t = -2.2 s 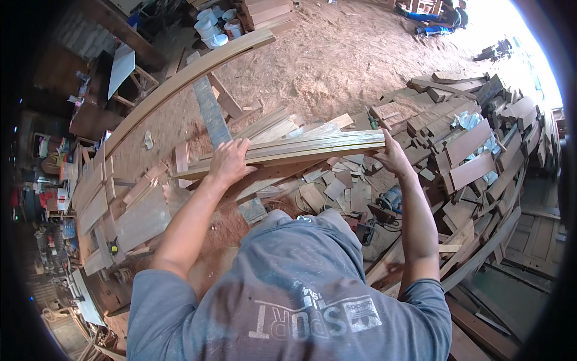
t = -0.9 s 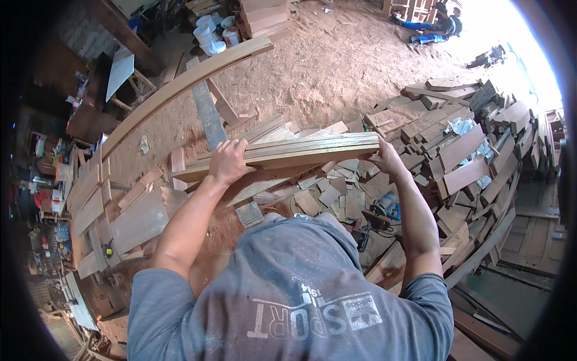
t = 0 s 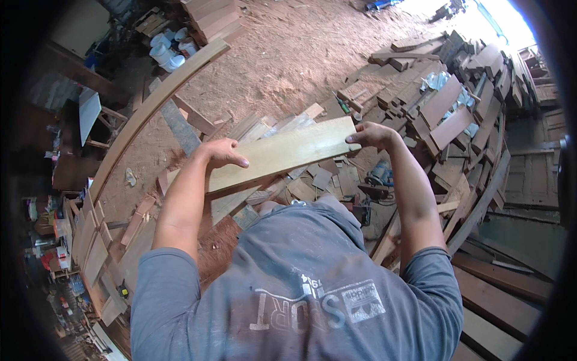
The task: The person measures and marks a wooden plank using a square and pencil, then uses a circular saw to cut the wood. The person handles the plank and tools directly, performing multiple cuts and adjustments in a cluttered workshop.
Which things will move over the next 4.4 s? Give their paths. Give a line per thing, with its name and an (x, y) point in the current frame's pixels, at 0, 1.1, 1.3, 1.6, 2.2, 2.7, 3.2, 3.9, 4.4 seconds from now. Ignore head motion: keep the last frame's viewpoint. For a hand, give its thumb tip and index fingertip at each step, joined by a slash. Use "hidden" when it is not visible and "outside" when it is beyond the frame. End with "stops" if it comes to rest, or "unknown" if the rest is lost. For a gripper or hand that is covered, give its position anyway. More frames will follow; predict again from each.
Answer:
stack of pale wooden planks: (270, 155) (266, 159) (266, 158) (261, 161) (259, 163) (259, 161) (258, 162) (253, 164) (253, 164)
left hand: (244, 168)/(236, 151) (253, 190)/(255, 142) (249, 187)/(254, 142) (260, 182)/(271, 137) (264, 182)/(274, 138) (260, 183)/(273, 139) (253, 185)/(261, 142) (212, 199)/(222, 152) (213, 198)/(224, 152)
right hand: (349, 141)/(347, 141) (349, 140)/(350, 142) (351, 139)/(346, 127) (349, 158)/(327, 115) (348, 156)/(321, 122) stops

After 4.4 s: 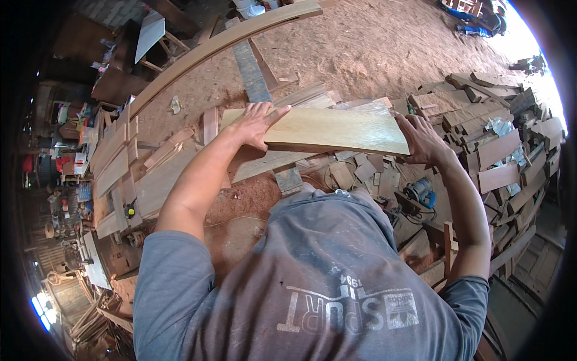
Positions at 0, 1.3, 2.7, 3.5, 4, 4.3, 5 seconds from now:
stack of pale wooden planks: (316, 130) (318, 130) (323, 128) (331, 128) (344, 129) (342, 127) (332, 125)
left hand: (260, 149)/(289, 107) (261, 147)/(286, 108) (260, 146)/(279, 113) (307, 152)/(326, 114) (321, 143)/(339, 116) (317, 142)/(336, 115) (309, 146)/(327, 117)
right hand: (409, 159)/(398, 112) (406, 161)/(401, 111) (403, 159)/(399, 117) (393, 174)/(420, 156) (372, 255)/(377, 254) (426, 269)/(429, 271) (438, 272)/(448, 278)

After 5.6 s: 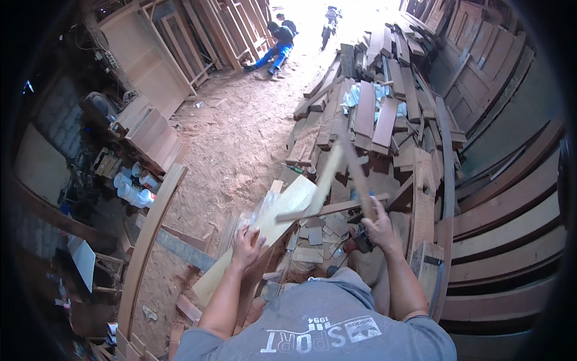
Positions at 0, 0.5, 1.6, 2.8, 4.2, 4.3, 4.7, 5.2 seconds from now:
large braced wooden square: (338, 185) (282, 225) (248, 240) (268, 224) (275, 205) stops
red circular saw: (359, 243) (359, 243) (359, 243) (364, 239) (322, 213) (323, 212) (317, 207) (311, 202)
left hand: (264, 239)/(256, 230) (269, 233)/(250, 213) (238, 246)/(229, 239) (255, 234)/(245, 230) (267, 222)/(256, 223) stops
right hand: (365, 220)/(372, 197) (318, 245)/(314, 220) (338, 252)/(342, 257) (365, 239)/(367, 239) (335, 222)/(333, 213) (335, 222)/(333, 214) (327, 215)/(325, 208) (319, 210)/(317, 204)

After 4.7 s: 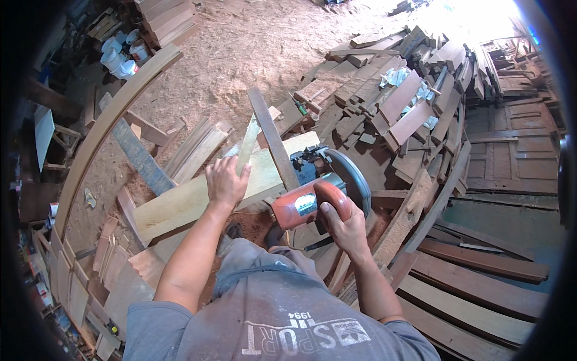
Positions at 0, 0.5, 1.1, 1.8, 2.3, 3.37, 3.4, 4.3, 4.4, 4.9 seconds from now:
stack of pale wooden planks: (230, 185) (228, 186) (228, 187) (225, 188) (224, 190) (206, 197) (206, 197) (246, 177) (243, 180) (237, 196)
large braced wooden square: (265, 146) (264, 144) (262, 141) (260, 136) (258, 133) (250, 135) (251, 135) (248, 165) (237, 169) (210, 183)
red circular saw: (321, 193) (318, 185) (314, 176) (308, 167) (303, 161) (298, 149) (299, 150) (322, 225) (320, 224) (327, 209)
left hand: (249, 165)/(235, 158) (249, 166)/(237, 160) (250, 166)/(237, 159) (250, 166)/(238, 159) (250, 166)/(239, 162) (246, 164)/(235, 157) (246, 163)/(235, 157) (223, 170)/(217, 167) (218, 173)/(214, 170) (213, 182)/(203, 172)
right hand: (324, 205)/(325, 193) (320, 195)/(320, 184) (315, 183)/(315, 173) (313, 169)/(311, 158) (309, 159)/(307, 150) (290, 125)/(293, 128) (290, 124)/(294, 128) (319, 219)/(321, 224) (318, 220)/(320, 224) (309, 204)/(314, 202)

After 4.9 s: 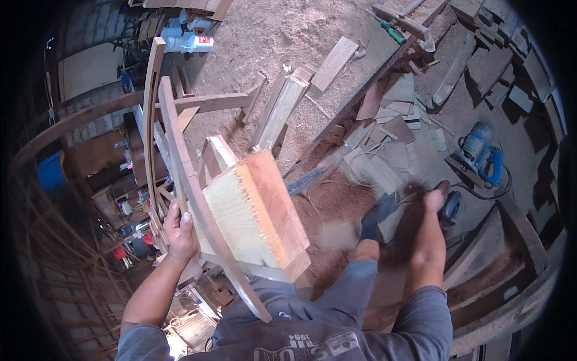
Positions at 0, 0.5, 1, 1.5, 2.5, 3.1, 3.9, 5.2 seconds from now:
stack of pale wooden planks: (242, 217) (216, 220) (228, 199) (233, 177) (202, 219) (208, 213) (220, 212) (116, 252)
large braced wooden square: (198, 208) (212, 192) (207, 210) (214, 265) (520, 286) outside stops
red circular saw: (445, 204) (439, 204) (432, 204) stops
left hand: (187, 215)/(189, 195) (207, 203)/(204, 192) (218, 188)/(215, 171) (203, 169)/(214, 151) (198, 212)/(184, 186) (226, 238)/(209, 215) (207, 221)/(235, 206) (136, 257)/(122, 256)
right hand: (426, 186)/(435, 182) (266, 136)/(275, 126) (411, 123)/(409, 136) (313, 282)/(309, 265) (501, 321)/(501, 317) (372, 194)/(397, 160) (322, 227)/(337, 194) (65, 284)/(81, 259)

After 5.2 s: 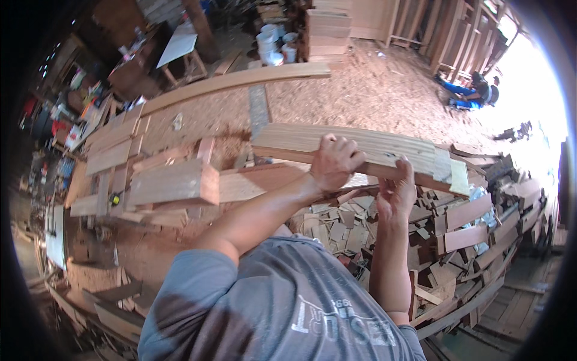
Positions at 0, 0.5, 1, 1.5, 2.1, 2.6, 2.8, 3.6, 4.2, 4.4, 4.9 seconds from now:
stack of pale wooden planks: (361, 155) (324, 180) (325, 180) (364, 192) (335, 188) (312, 189) (309, 195) (307, 190) (297, 179) (292, 178) (290, 178)
left hand: (355, 165)/(358, 158) (336, 187)/(336, 181) (306, 206)/(300, 195) (266, 211)/(249, 195) (272, 212)/(268, 217) (256, 203)/(253, 204) (245, 205)/(245, 205) (244, 203)/(244, 204) (245, 193)/(245, 201) (240, 194)/(241, 200) (239, 195)/(241, 200)
right hand: (405, 155)/(400, 160) (377, 181)/(375, 179) (386, 186)/(382, 183) (416, 202)/(411, 196) (391, 197)/(389, 193) (366, 199)/(361, 198) (356, 203)/(351, 201) (388, 182)/(385, 191) (374, 165)/(377, 172) (369, 165)/(374, 172) (366, 165)/(373, 174)

